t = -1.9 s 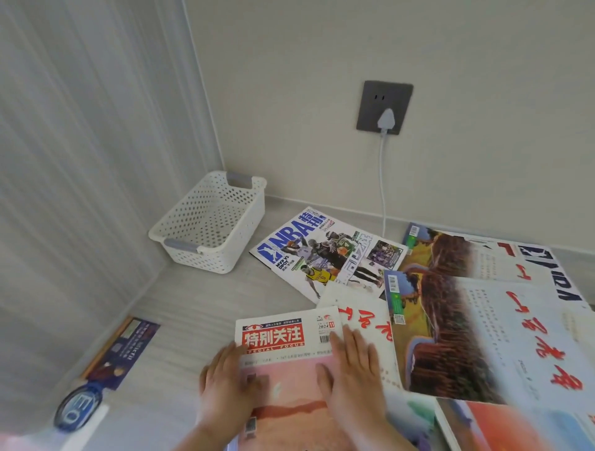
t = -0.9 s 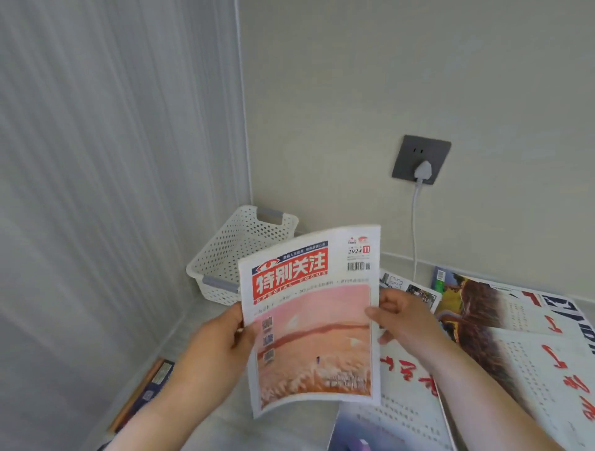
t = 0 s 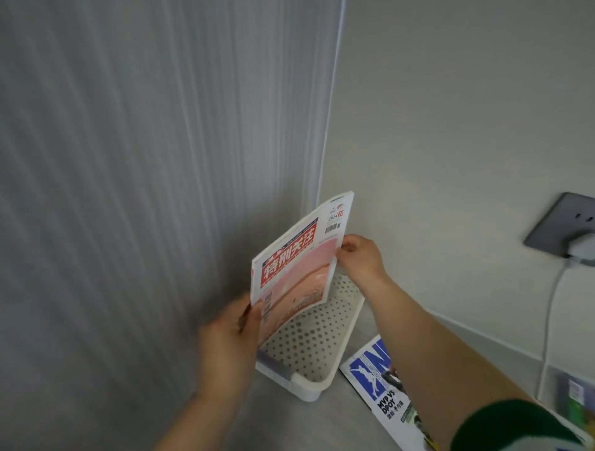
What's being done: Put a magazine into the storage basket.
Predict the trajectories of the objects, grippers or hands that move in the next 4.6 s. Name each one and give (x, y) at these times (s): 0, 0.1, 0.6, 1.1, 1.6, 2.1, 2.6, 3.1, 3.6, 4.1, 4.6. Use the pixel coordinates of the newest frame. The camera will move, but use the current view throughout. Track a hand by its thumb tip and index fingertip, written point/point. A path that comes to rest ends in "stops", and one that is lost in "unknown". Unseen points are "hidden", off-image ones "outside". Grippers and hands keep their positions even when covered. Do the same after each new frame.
pink Special Focus magazine: (297, 270) (293, 275) (269, 267) (269, 266) (261, 257) stops
white magazine with green landscape cover: (0, 0) (0, 0) (0, 0) (0, 0) (0, 0) outside outside outside (361, 294) (337, 231) (310, 254)
left hand: (257, 304)/(265, 290) (256, 307)/(262, 293) (255, 323)/(239, 293) (257, 349)/(251, 316) outside outside outside outside (270, 359)/(287, 341) (270, 302)/(279, 287) (272, 321)/(275, 313)
right hand: (335, 250)/(327, 246) (329, 251)/(321, 248) (255, 282)/(281, 235) (272, 289)/(277, 257) outside outside outside outside (451, 316)/(442, 294) (386, 220)/(383, 208) (350, 232)/(347, 224)

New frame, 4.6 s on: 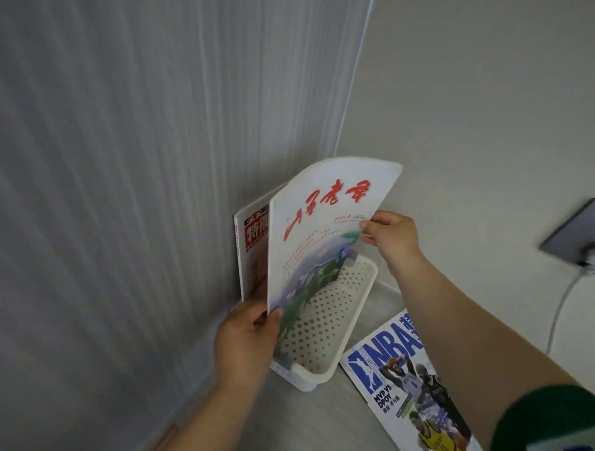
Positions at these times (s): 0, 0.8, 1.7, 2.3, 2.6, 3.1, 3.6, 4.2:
white magazine with green landscape cover: (316, 242) (278, 242) (272, 241) (258, 233) stops
NBA magazine with blue title: (418, 391) (418, 391) (418, 391) (418, 391) (418, 391) (415, 398) (421, 393) (402, 387)
left hand: (274, 309)/(277, 301) (253, 333)/(253, 321) (243, 334)/(246, 298) (318, 432)/(331, 423) outside outside outside outside
right hand: (360, 223)/(358, 214) (273, 278)/(296, 244) (265, 288)/(282, 245) (384, 348)/(372, 318) outside/(524, 446) outside outside outside/(529, 421)

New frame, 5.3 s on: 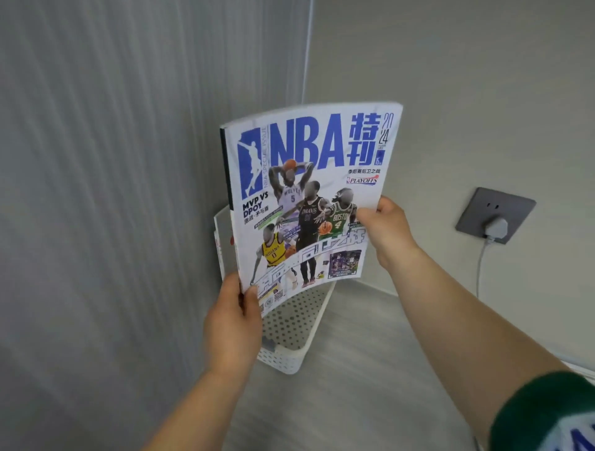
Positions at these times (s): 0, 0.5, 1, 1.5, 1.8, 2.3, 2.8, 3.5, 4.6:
NBA magazine with blue title: (307, 205) (280, 245) (274, 258) (257, 253) (254, 252) (245, 245) stops
left hand: (250, 286)/(251, 272) (238, 307)/(238, 311) (240, 313)/(240, 315) (256, 332)/(227, 291) (254, 328)/(233, 293) (265, 348)/(261, 343) outside outside/(523, 414) (485, 418)/(524, 434)
right hand: (356, 214)/(350, 200) (314, 231)/(308, 221) (281, 239)/(297, 218) (242, 266)/(262, 230) (247, 261)/(264, 227) (313, 287)/(307, 274) outside outside outside

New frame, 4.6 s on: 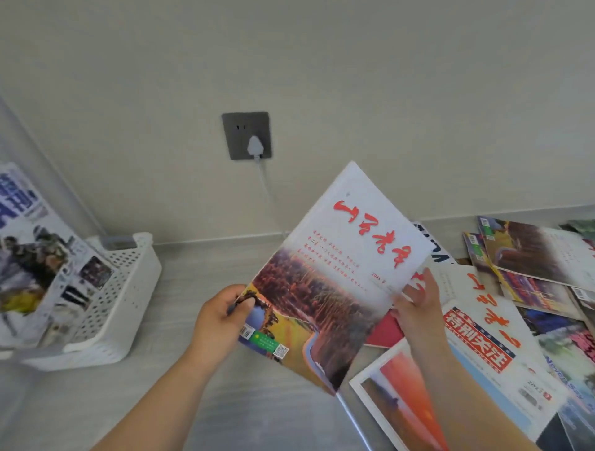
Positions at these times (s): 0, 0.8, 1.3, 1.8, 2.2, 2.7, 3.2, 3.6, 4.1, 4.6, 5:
white magazine with autumn forest cover: (335, 279) (71, 208) (51, 222) (80, 253) (62, 254) (66, 259) (51, 264) (59, 255) (67, 268) stops
blue and red Special Focus magazine: (470, 381) (470, 381) (470, 381) (470, 381) (470, 381) (470, 381) (470, 381) (470, 381) (470, 381) (470, 381) (458, 415)
left hand: (250, 299)/(263, 295) outside (1, 326)/(10, 319) outside outside outside outside outside (154, 375)/(163, 366) (341, 403)/(343, 370) (390, 389)/(378, 350)
right hand: (387, 292)/(411, 266) (109, 177)/(96, 165) (52, 171)/(31, 164) (50, 223)/(75, 201) (0, 257)/(32, 227) outside outside outside (228, 307)/(220, 304) (453, 389)/(477, 366) (458, 394)/(476, 367)

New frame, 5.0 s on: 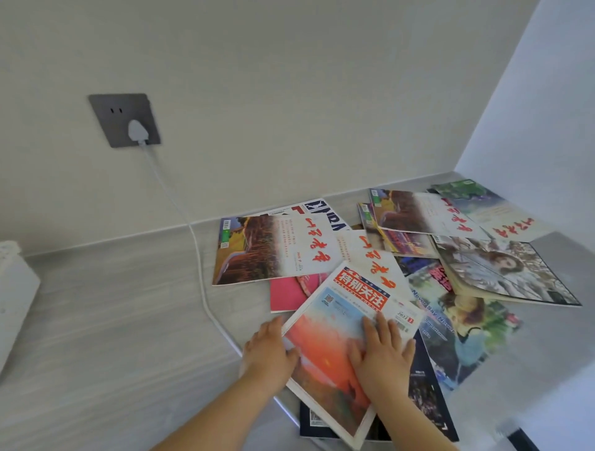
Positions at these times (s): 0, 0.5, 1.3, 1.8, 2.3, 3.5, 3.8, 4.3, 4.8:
blue and red Special Focus magazine: (346, 349) (340, 329) (105, 266) outside outside outside outside outside outside
left hand: (295, 344)/(285, 314) (281, 328)/(291, 326) (17, 359)/(4, 333) outside outside outside outside outside (23, 363)/(26, 353)
right hand: (350, 333)/(364, 310) (368, 307)/(404, 293) (137, 239)/(130, 222) outside outside outside outside outside (155, 298)/(141, 287)

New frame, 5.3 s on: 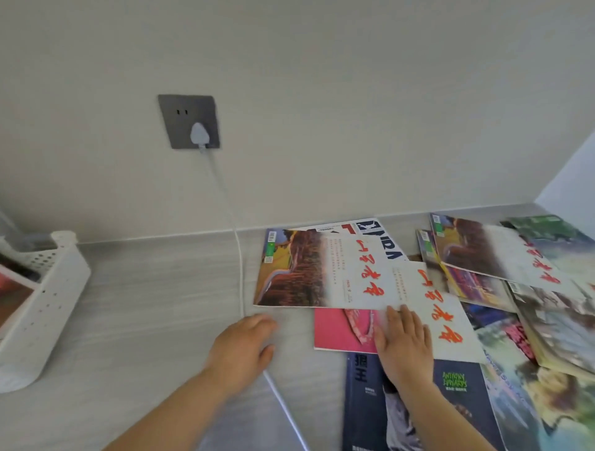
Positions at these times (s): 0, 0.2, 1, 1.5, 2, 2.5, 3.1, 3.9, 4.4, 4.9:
white magazine with autumn forest cover: (325, 270) (325, 270) (320, 271) (317, 302) (321, 269) (258, 256) outside outside outside outside
left hand: (273, 373)/(278, 337) (298, 306)/(303, 273) (290, 312)/(285, 315) (340, 370)/(343, 371) (276, 285)/(261, 255) (137, 287)/(131, 284) outside outside outside outside
right hand: (377, 320)/(391, 298) (376, 320)/(392, 297) (380, 317)/(392, 299) (376, 307)/(371, 297) (382, 268)/(374, 275) (277, 209)/(252, 204) outside outside outside outside

